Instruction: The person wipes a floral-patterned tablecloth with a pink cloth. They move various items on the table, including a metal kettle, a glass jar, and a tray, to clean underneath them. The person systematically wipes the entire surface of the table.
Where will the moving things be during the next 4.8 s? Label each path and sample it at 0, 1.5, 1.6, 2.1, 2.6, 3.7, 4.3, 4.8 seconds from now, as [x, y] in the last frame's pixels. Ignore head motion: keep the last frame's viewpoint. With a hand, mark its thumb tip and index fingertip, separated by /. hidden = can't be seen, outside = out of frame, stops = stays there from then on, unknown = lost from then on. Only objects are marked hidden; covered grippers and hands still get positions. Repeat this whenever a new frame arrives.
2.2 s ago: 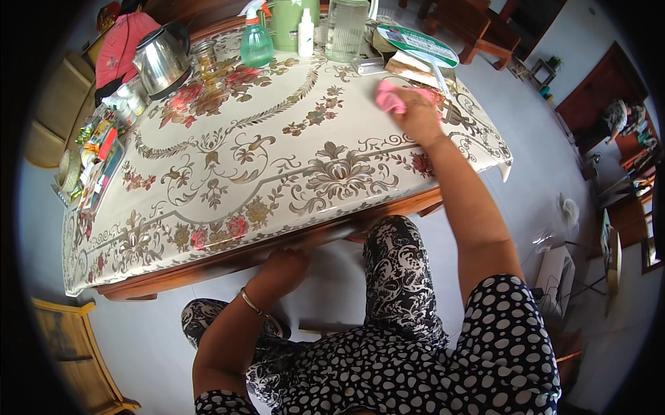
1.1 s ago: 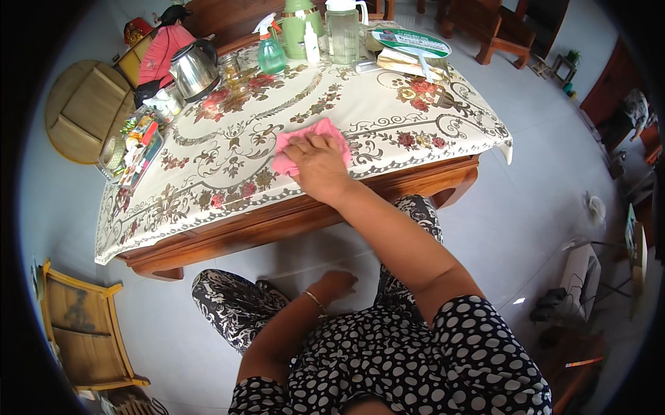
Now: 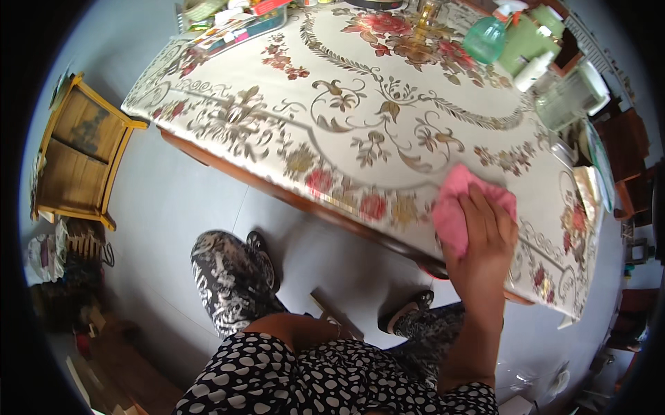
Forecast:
pink cloth: [468, 207] [487, 192] [489, 190] [490, 198] [264, 112] [267, 74] [548, 234] [532, 162]
left hand: [373, 307]/[373, 299] [325, 295]/[323, 284] [326, 296]/[325, 282] [289, 254]/[292, 241] [290, 253]/[292, 246] [315, 230]/[320, 220] [303, 243]/[306, 236] [305, 254]/[310, 246]
right hand: [457, 235]/[466, 200] [478, 202]/[500, 180] [479, 201]/[498, 178] [479, 207]/[497, 182] [268, 148]/[244, 106] [261, 100]/[248, 74] [541, 236]/[555, 221] [519, 155]/[535, 147]

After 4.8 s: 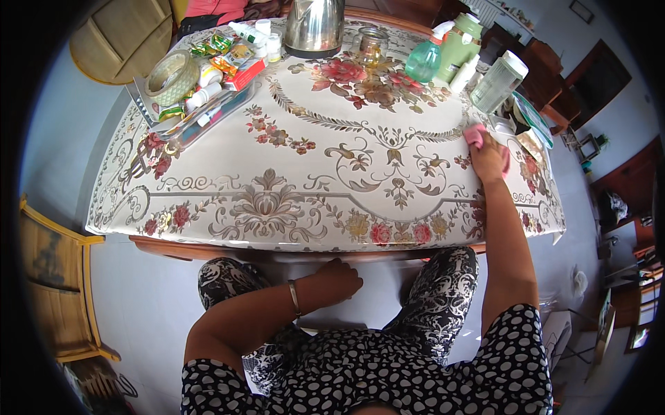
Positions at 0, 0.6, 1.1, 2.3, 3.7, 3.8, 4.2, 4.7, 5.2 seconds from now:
pink cloth: [482, 143] [236, 167] [463, 150] [516, 183] [516, 182] [513, 181] [515, 182] stops
clear plastic tray of small items: [197, 93] [197, 93] [197, 93] [205, 88] [144, 138] [139, 141] [141, 132] [140, 113] [141, 110]
left hand: [345, 294]/[346, 287] [346, 279]/[346, 271] [353, 301]/[354, 288] [161, 116]/[162, 128] [141, 175]/[109, 183] [142, 171]/[106, 179] [149, 153]/[117, 164] [156, 120]/[118, 154] [167, 138]/[146, 127]
right hand: [472, 143]/[480, 131] [236, 197]/[219, 172] [457, 157]/[460, 140] [513, 191]/[520, 176] stops

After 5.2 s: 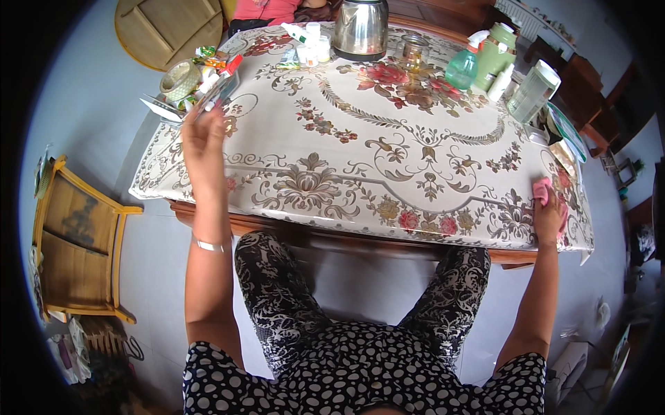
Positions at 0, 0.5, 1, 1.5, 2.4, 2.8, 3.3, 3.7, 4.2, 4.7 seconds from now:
pink cloth: [547, 197] [436, 126] [371, 79] [290, 89] [445, 99] [559, 199] [506, 168] [343, 110] [244, 124] [483, 134]
left hand: [220, 117]/[200, 107] [379, 311]/[395, 297] [366, 304]/[367, 298] [365, 304]/[367, 298] [366, 281]/[365, 269] [364, 278]/[364, 269] [371, 297]/[372, 287] [371, 287]/[368, 280] [383, 252]/[389, 246] [358, 277]/[357, 271]
right hand: [540, 199]/[548, 186] [422, 134]/[424, 112] [353, 85]/[356, 69] [274, 102]/[270, 89] [437, 109]/[443, 95] [550, 203]/[561, 196] [496, 174]/[499, 153] [331, 126]/[325, 104] [232, 146]/[224, 128] [475, 140]/[478, 124]

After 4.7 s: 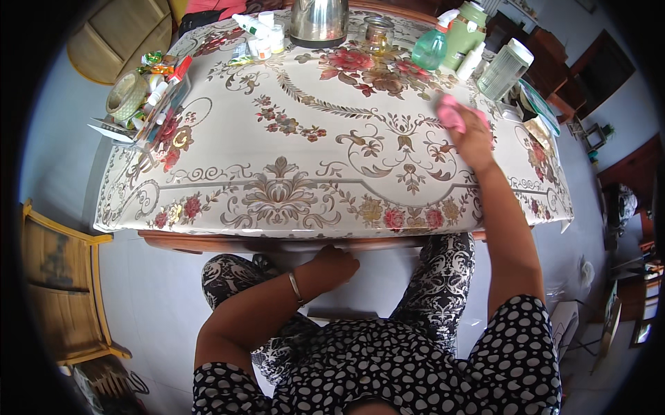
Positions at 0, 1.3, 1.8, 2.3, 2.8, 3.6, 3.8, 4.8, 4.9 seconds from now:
pink cloth: [460, 116] [217, 170] [204, 138] [441, 106] [545, 183] [221, 196] [185, 195] [546, 201] [554, 201]
left hand: [345, 275]/[343, 269] [362, 277]/[362, 276] [362, 252]/[366, 248] [347, 266]/[347, 260] [343, 278]/[343, 271] [369, 260]/[371, 252] [376, 267]/[379, 252] [333, 281]/[334, 268] [333, 280]/[335, 267]
right hand: [452, 123]/[454, 106] [222, 203]/[191, 180] [193, 162]/[183, 141] [433, 115]/[434, 97] [538, 186]/[547, 177] [224, 234]/[192, 208] [181, 230]/[163, 208] [541, 207]/[550, 193] [550, 204]/[557, 194]

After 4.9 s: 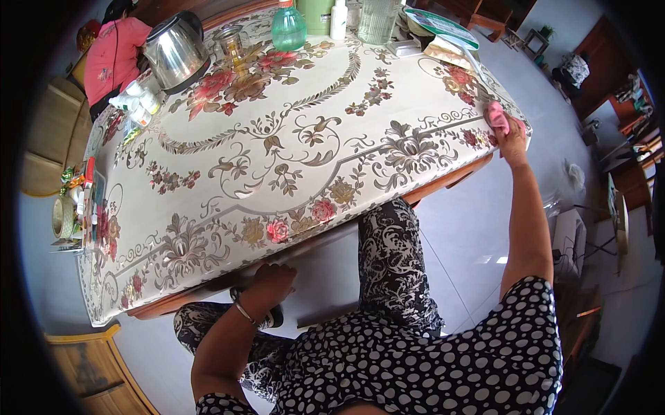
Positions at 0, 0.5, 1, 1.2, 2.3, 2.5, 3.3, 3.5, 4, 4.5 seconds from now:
pink cloth: [501, 120] [479, 131] [295, 209] [203, 249] [445, 150] [483, 131] [361, 171] [237, 225] [338, 121] [505, 114]
left hand: [291, 291]/[287, 279] [299, 295]/[296, 282] [304, 290]/[304, 283] [306, 286]/[304, 277] [292, 292]/[290, 277] [291, 288]/[290, 274] [302, 297]/[299, 283] [301, 287]/[301, 269] [292, 289]/[289, 272] [292, 287]/[290, 272]
right hand: [497, 125]/[502, 111] [476, 141]/[480, 122] [305, 237]/[269, 213] [219, 270]/[180, 262] [446, 161]/[435, 143] [485, 141]/[478, 121] [352, 204]/[338, 175] [241, 261]/[209, 246] [334, 150]/[320, 134] [491, 109]/[506, 107]

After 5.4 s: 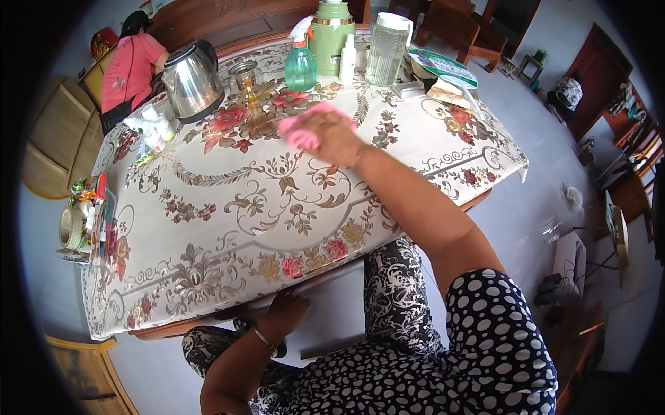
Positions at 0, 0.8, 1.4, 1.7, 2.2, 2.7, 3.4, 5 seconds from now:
pink cloth: [314, 126] [498, 137] [498, 152] [453, 172] [249, 228] [274, 224] [349, 113] [141, 257]
left hand: [304, 322]/[301, 309] [303, 322]/[301, 308] [308, 324]/[306, 310] [308, 317]/[308, 311] [301, 325]/[305, 303] [292, 261]/[280, 215] [371, 130]/[361, 104] [156, 262]/[136, 247]
right hand: [300, 149]/[293, 126] [487, 140]/[495, 132] [490, 152]/[495, 141] [441, 170]/[446, 172] [253, 266]/[226, 234] [352, 316]/[346, 308] [335, 328]/[336, 325] [326, 300]/[325, 299]

